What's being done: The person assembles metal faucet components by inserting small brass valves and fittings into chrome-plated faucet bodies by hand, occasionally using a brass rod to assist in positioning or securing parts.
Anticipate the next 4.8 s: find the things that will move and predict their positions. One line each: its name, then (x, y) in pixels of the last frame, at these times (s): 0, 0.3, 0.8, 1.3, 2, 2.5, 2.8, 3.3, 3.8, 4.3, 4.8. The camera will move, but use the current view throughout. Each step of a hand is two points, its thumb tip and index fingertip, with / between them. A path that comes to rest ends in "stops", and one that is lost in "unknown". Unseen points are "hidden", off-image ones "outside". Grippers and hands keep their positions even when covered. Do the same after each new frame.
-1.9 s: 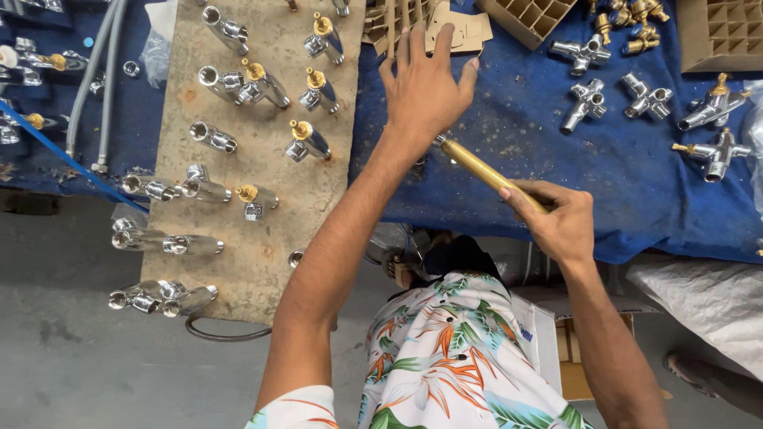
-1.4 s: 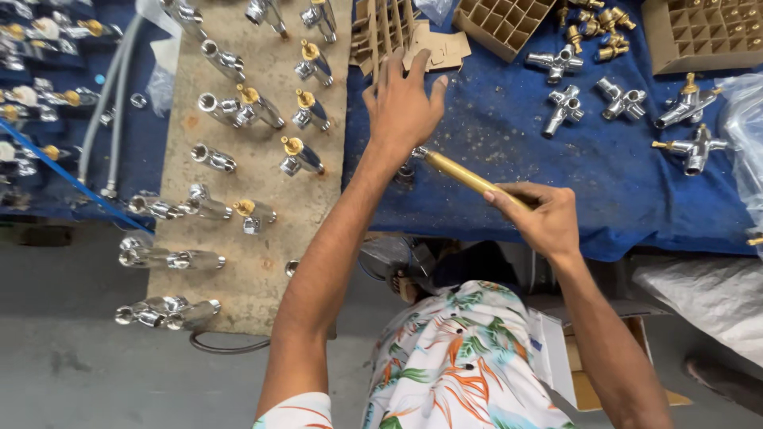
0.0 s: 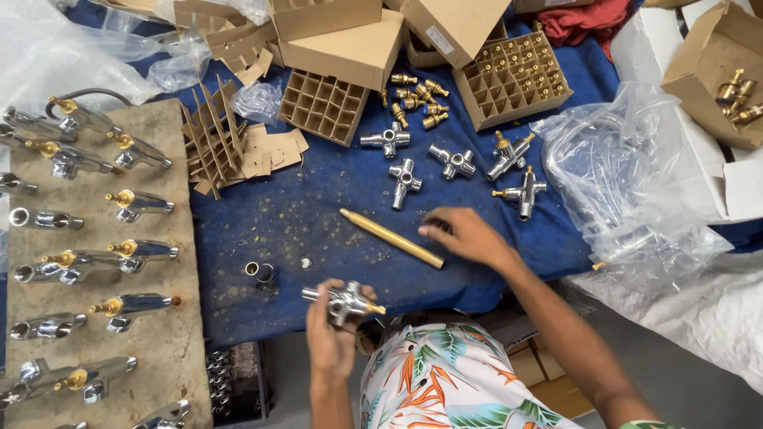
chrome faucet body with brass stem: (343, 303) (355, 308) (339, 327) (328, 331) (337, 307) (337, 326) (341, 331) (332, 348) (334, 341) (341, 340) (368, 276)
brass valve cartridge with blue seal: hidden hidden hidden hidden hidden hidden hidden hidden hidden (499, 90) (437, 264)
left hand: (318, 286)/(341, 283) (343, 297)/(355, 296) (324, 317)/(337, 309) (309, 323)/(324, 308) (316, 303)/(331, 285) (317, 319)/(333, 302) (322, 323)/(337, 306) (311, 342)/(325, 323) (313, 335)/(328, 317) (321, 330)/(334, 312) (347, 280)/(358, 264)
right hand: (423, 230)/(425, 220) (451, 130)/(451, 116) (502, 60)/(500, 47) (496, 55)/(496, 46) (545, 35)/(547, 37) (490, 57)/(496, 41) (478, 72)/(484, 57) (489, 68)/(491, 58) (485, 75)/(483, 56) (483, 89)/(486, 80) (431, 272)/(430, 251)

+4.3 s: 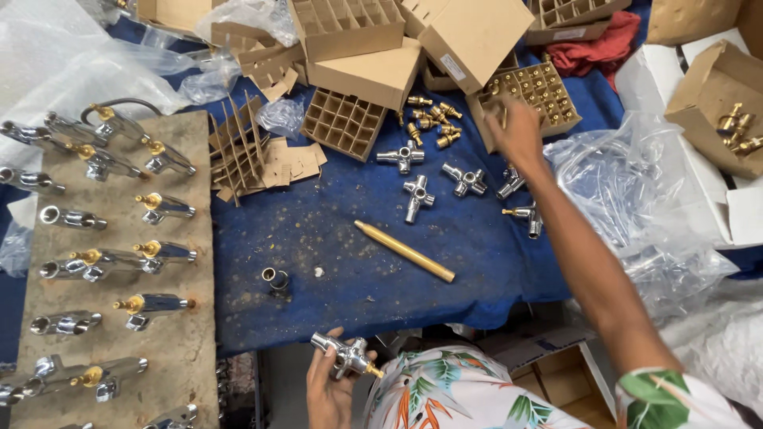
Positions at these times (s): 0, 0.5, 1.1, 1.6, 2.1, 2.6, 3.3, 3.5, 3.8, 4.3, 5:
brass rod: (405, 251) (405, 251) (405, 251) (405, 251) (405, 251) (405, 251) (405, 251) (405, 251) (405, 251) (405, 251) (375, 239)
chrome faucet body with brass stem: (347, 356) (376, 290) (360, 306) (368, 305) (374, 300) (359, 296) hidden hidden hidden (381, 291) (227, 289)
brass valve cartridge with blue seal: (500, 116) (443, 279) (420, 287) (418, 292) (406, 309) hidden hidden hidden hidden (407, 281) hidden
left hand: (328, 346)/(341, 328) (356, 293)/(366, 279) (335, 291)/(366, 270) (353, 306)/(367, 280) (385, 312)/(382, 276) (378, 323)/(358, 279) (429, 295)/(428, 272) (444, 287)/(445, 268) (438, 275)/(445, 262) (375, 292)/(386, 276) (243, 283)/(229, 279)
right hand: (484, 115)/(487, 107) (437, 287)/(436, 267) (422, 298)/(422, 276) (419, 303)/(418, 278) (412, 319)/(412, 294) (407, 323)/(401, 306) (426, 323)/(423, 309) (429, 304)/(429, 298) (430, 315)/(428, 295) (410, 295)/(406, 273) (386, 259)/(395, 239)

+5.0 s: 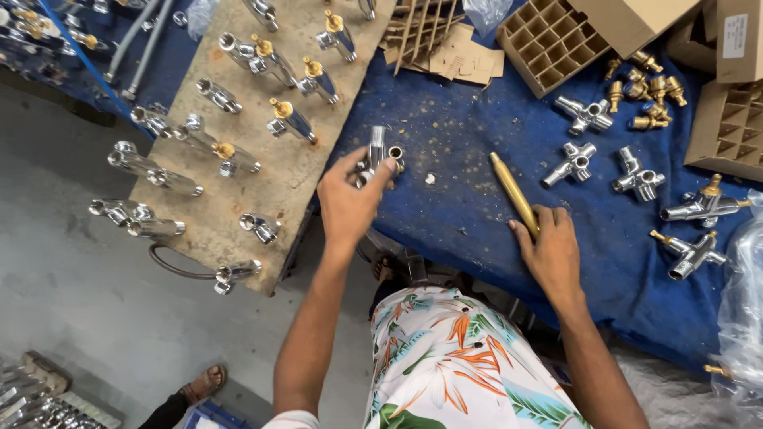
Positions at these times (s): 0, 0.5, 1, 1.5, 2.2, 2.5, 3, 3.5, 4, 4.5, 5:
brass rod: (515, 195) (513, 196) (481, 215) (455, 222) (469, 222) (479, 217) (478, 222) (468, 214) (445, 208) (448, 224) (463, 228)
chrome faucet body with brass stem: (374, 160) (397, 136) (386, 140) (390, 146) (410, 145) (408, 148) (408, 146) (411, 159) (396, 162) (403, 162) (415, 166)
left hand: (394, 163)/(378, 152) (409, 139)/(391, 131) (407, 131)/(414, 112) (418, 146)/(390, 117) (434, 146)/(413, 126) (423, 150)/(423, 126) (415, 130)/(419, 132) (422, 143)/(423, 143) (413, 156)/(410, 148) (417, 198)/(420, 172) (444, 174)/(428, 166)
right hand: (514, 221)/(534, 208) (517, 215)/(529, 212) (492, 244)/(477, 239) (466, 259)/(461, 252) (486, 252)/(474, 239) (496, 247)/(481, 236) (491, 250)/(483, 236) (483, 238)/(471, 251) (465, 231)/(455, 237) (469, 238)/(455, 237) (471, 249)/(479, 229)

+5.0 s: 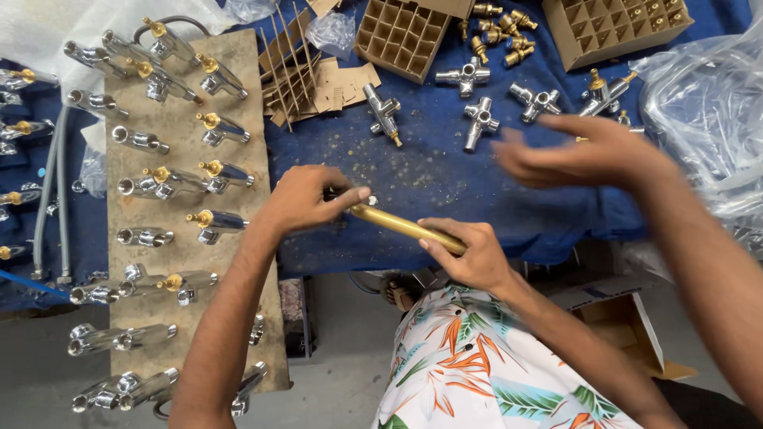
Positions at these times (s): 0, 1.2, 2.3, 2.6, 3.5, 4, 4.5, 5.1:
brass rod: (408, 229) (398, 214) (390, 219) (395, 224) (404, 235) (388, 226) stops
chrome faucet body with brass stem: (339, 200) (324, 190) stops
left hand: (363, 195)/(351, 193) (352, 125)/(338, 146) (348, 128)/(330, 144) (354, 137)/(336, 140) (353, 92)/(329, 72) (325, 107)/(325, 121) (341, 124)/(325, 126) (338, 120)/(323, 123)
right hand: (424, 244)/(421, 223) (412, 230)/(416, 212) (402, 235)/(408, 218) (409, 239)/(414, 219) (415, 257)/(418, 234) (404, 247)/(406, 225) stops

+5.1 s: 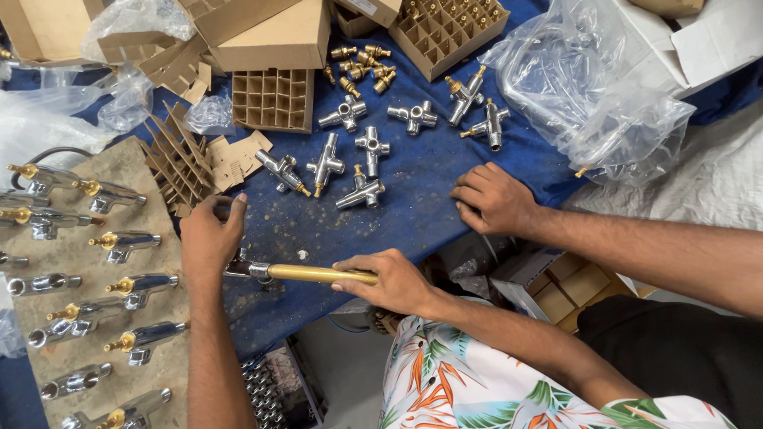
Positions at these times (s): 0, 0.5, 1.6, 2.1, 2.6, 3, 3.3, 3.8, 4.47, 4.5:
brass rod: (321, 275) (320, 274) (320, 273) (317, 276) (318, 275) (318, 275) (317, 275) (334, 269) (304, 268) (298, 267)
left hand: (243, 199)/(232, 206) (242, 199)/(232, 206) (239, 199)/(228, 206) (235, 201)/(226, 208) (237, 202)/(228, 210) (238, 201)/(228, 208) (239, 200)/(228, 207) (411, 149)/(404, 113) (420, 164)/(414, 140) (422, 165)/(416, 141)
right hand: (339, 289)/(337, 269) (339, 287)/(336, 267) (337, 286)/(334, 265) (336, 289)/(334, 267) (336, 289)/(334, 267) (337, 288)/(333, 267) (337, 288)/(333, 266) (351, 282)/(351, 270) (451, 213)/(450, 202) (439, 221)/(438, 209)

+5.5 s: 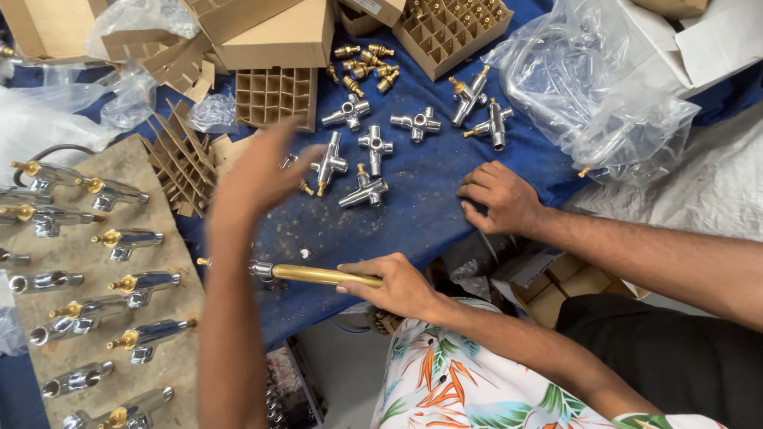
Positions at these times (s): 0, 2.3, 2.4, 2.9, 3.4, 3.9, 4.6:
right hand: (345, 288)/(341, 267) (456, 204)/(450, 189) (444, 192)/(437, 173) (335, 290)/(334, 268) (335, 285)/(335, 263) stops

